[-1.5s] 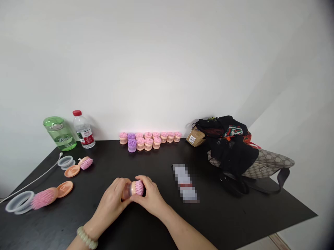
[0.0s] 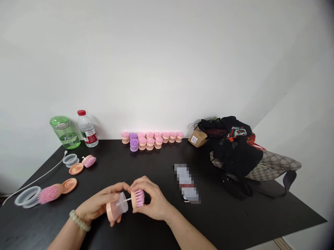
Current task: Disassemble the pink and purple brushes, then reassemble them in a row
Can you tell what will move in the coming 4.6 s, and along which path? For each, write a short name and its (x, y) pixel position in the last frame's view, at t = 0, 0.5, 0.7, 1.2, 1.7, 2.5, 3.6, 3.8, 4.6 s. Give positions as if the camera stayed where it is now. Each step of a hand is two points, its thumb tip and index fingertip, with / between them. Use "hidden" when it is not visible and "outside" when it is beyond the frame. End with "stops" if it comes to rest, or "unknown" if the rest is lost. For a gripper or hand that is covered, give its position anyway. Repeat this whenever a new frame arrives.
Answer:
pink bristle brush head: (137, 199) (143, 185) (145, 182) (145, 182) (141, 187) hidden (134, 186) (131, 190) (115, 193)
clear plastic brush cylinder: (120, 206) (117, 194) (112, 185) (113, 182) (114, 181) (126, 191) (121, 188) (122, 186) (78, 209)
peach round brush cap: (111, 212) (118, 205) (119, 191) (120, 185) (118, 184) (131, 193) (144, 184) (140, 186) (118, 194)
left hand: (121, 195)/(130, 195) (113, 202)/(123, 183) (113, 191)/(120, 176) (116, 187)/(118, 174) (120, 187)/(119, 174) (133, 200)/(129, 187) (125, 195)/(131, 176) (132, 198)/(137, 177) (117, 197)/(123, 192)
right hand: (128, 215)/(130, 193) (135, 198)/(140, 178) (138, 193)/(142, 175) (139, 192)/(142, 175) (140, 195)/(137, 181) (126, 205)/(129, 183) (147, 189)/(144, 181) (142, 193)/(139, 179) (142, 195)/(138, 172)

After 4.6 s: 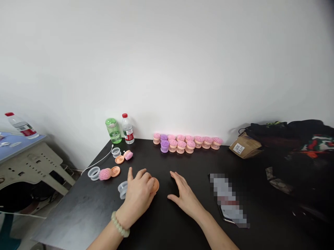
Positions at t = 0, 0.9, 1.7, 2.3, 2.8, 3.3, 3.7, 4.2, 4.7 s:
pink bristle brush head: (150, 184) (132, 162) (134, 162) (134, 166) (134, 166) (134, 166) (134, 166) (134, 166) (133, 168)
clear plastic brush cylinder: (123, 189) hidden hidden hidden hidden hidden (126, 177) (123, 174) hidden
peach round brush cap: (155, 185) (137, 161) (139, 160) (136, 174) stops
left hand: (151, 189)/(156, 186) (133, 164)/(131, 161) (138, 171)/(142, 160) (135, 159)/(135, 163) (133, 159)/(131, 154) (132, 168)/(132, 161) (125, 170)/(126, 165) (121, 180)/(124, 168) (135, 182)/(136, 168)
right hand: (172, 195)/(169, 172) (172, 196)/(167, 177) (171, 197)/(166, 179) (171, 197)/(166, 181) (171, 197)/(167, 182) stops

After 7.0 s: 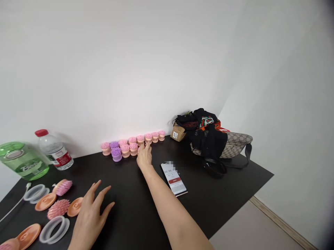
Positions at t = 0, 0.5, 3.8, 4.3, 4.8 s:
pink bristle brush head: (142, 147) (123, 200) (129, 200) stops
clear plastic brush cylinder: hidden (117, 203) (122, 195) stops
left hand: (110, 199)/(109, 187) (120, 207)/(121, 193) unknown
right hand: (140, 152)/(141, 146) (117, 213)/(120, 188) (114, 219)/(121, 196) (114, 222)/(122, 190) (115, 221)/(123, 190)

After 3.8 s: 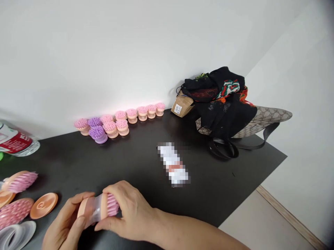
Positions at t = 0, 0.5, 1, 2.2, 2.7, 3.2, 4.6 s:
pink bristle brush head: (109, 206) (107, 205) (109, 201) (105, 217) (119, 186) (119, 189) (104, 208)
clear plastic brush cylinder: (94, 210) (91, 210) (93, 207) (91, 217) (71, 214) (72, 220) (68, 240)
peach round brush cap: hidden hidden hidden (83, 221) (70, 212) (74, 217) (89, 230)
right hand: (88, 232)/(100, 197) (88, 237)/(101, 190) (91, 233)/(103, 187) (97, 223)/(94, 213) (109, 201)/(110, 176) (115, 195)/(112, 177) outside/(97, 197)

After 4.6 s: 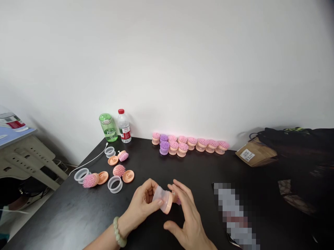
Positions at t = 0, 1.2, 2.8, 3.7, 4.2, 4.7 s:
pink bristle brush head: (176, 197) (168, 197) hidden (135, 156) stops
clear plastic brush cylinder: (161, 198) (161, 194) (126, 164) (125, 161) stops
peach round brush cap: (169, 203) (175, 199) (142, 154) stops
pink bristle brush head: (183, 147) (183, 147) (183, 147) (172, 164) (162, 180) (158, 191)
clear plastic brush cylinder: (182, 153) (182, 153) (182, 153) (175, 171) (168, 186) (167, 192)
peach round brush cap: (181, 155) (181, 155) (181, 155) (175, 173) (170, 189) (173, 192)
left hand: (167, 202)/(159, 196) (170, 224)/(174, 191) (142, 155)/(141, 149) (188, 154)/(192, 154) (169, 183)/(162, 171) (169, 205)/(162, 187)
right hand: (166, 227)/(172, 187) (177, 206)/(171, 189) (172, 199)/(167, 186) (174, 202)/(166, 189) (174, 197)/(175, 182) (169, 199)/(169, 188)

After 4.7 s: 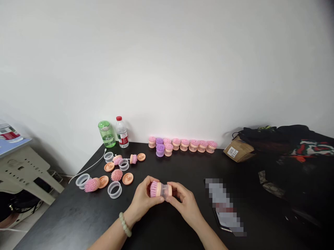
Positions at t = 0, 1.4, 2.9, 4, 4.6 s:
clear plastic brush cylinder: (164, 190) (160, 189) (170, 197) (168, 194) (178, 184)
left hand: (166, 199)/(159, 185) (160, 188)/(156, 182) (167, 213)/(162, 182) (159, 186)/(155, 189) (149, 192)/(154, 176)
right hand: (166, 195)/(166, 186) (168, 200)/(168, 185) (165, 201)/(167, 188) (171, 196)/(166, 189) (173, 187)/(176, 180)

